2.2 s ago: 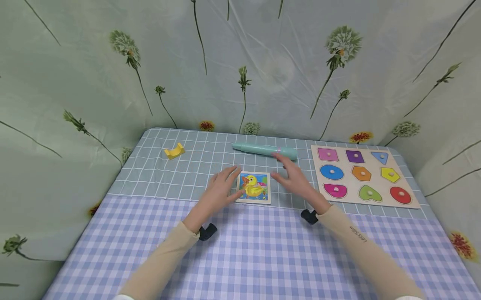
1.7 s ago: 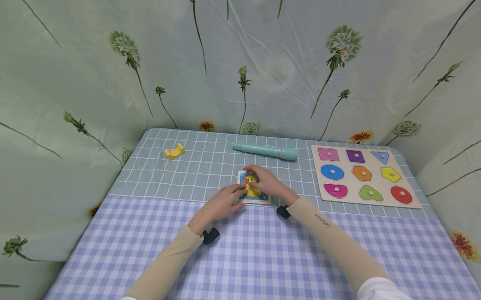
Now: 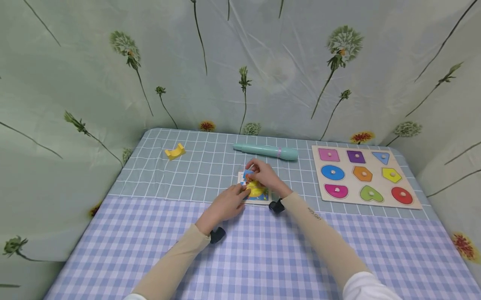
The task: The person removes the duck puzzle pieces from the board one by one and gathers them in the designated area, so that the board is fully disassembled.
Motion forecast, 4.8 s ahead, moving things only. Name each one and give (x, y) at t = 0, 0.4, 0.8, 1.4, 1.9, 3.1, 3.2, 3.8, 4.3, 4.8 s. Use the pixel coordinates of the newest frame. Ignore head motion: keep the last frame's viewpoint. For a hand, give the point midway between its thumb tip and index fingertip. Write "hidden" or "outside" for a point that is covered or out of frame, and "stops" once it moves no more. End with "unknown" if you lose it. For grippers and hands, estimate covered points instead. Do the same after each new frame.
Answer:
blue jigsaw piece with duck beak: (248, 176) (274, 174) (277, 177) stops
jigsaw piece with duck head: (253, 180) (253, 180) (253, 180) (253, 180) (252, 179) (269, 172) (278, 172) (286, 178) hidden hidden
left hand: (245, 198) (245, 198) (247, 199) (250, 199) (250, 199) (250, 200) (250, 200) (252, 197) stops
right hand: (245, 173) (273, 171) (275, 175) (272, 174) (250, 180) (268, 168) (276, 169) (287, 177) (273, 177) (259, 184)

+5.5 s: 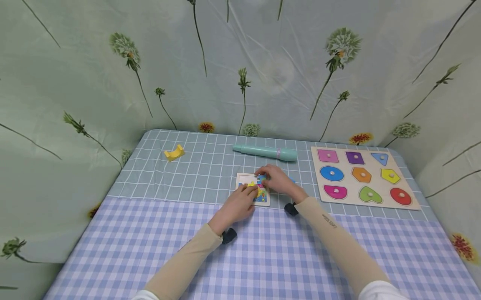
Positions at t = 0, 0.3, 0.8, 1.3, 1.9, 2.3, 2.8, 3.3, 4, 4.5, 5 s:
blue and green corner jigsaw piece: (262, 179) (263, 177) (298, 178) (298, 181) stops
pink and yellow duck tail jigsaw piece: (262, 190) (262, 190) (262, 190) (262, 190) (262, 190) (263, 187) (262, 187) (281, 186) (298, 193) stops
left hand: (255, 199) (254, 199) (254, 199) (254, 199) (254, 202) (255, 204) (255, 203) (255, 203) (255, 202) (247, 202) (245, 202)
right hand: (256, 179) (259, 176) (296, 175) (298, 180) (278, 178) (263, 185) (260, 187) (282, 182) (298, 191) (281, 187) (253, 187)

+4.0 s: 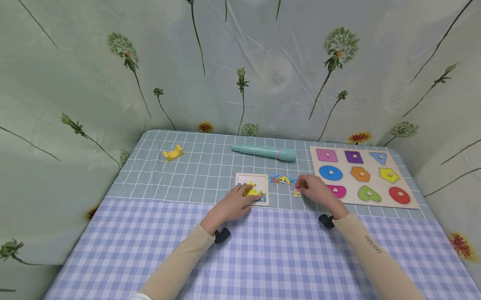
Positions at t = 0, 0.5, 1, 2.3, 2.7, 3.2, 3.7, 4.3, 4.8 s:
yellow duck body jigsaw piece: (253, 190) (253, 190) (252, 189) (286, 188) stops
blue and yellow duck chest jigsaw piece: hidden (244, 188) (244, 188) (244, 188) (244, 188) (244, 188) (244, 189) (243, 188) (261, 184)
left hand: (254, 202) (246, 202) (244, 202) (245, 203) (245, 202) (240, 202) stops
right hand: (297, 191) (280, 187) (252, 187) (286, 183) (286, 186) (278, 185) (245, 187) (243, 185) (262, 180)

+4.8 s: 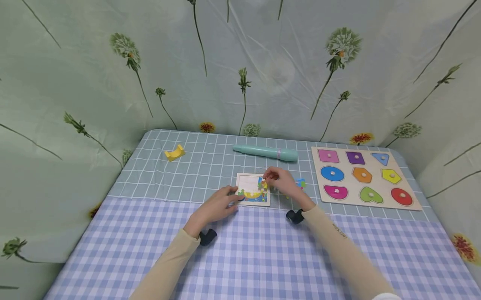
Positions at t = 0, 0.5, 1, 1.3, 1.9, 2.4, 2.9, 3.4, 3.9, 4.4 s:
blue and yellow duck chest jigsaw piece: (262, 184) (277, 189) stops
blue water corner jigsaw piece: (262, 198) (262, 198) (262, 198) (262, 198) (261, 198) (263, 196) (299, 203) stops
left hand: (239, 203) (239, 203) (239, 202) (245, 204) (250, 206) (250, 206) (250, 206) (247, 207) (240, 206) (240, 206)
right hand: (263, 180) (276, 185) (276, 190) (270, 189) (260, 196) (262, 193) (298, 198) (300, 201) (275, 196) (252, 197)

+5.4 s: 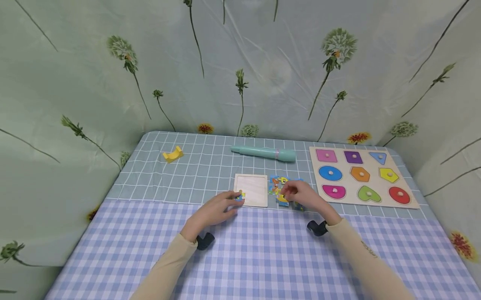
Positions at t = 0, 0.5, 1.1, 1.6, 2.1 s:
right hand: (283, 197) (286, 201) (253, 195) (240, 195) (248, 187)

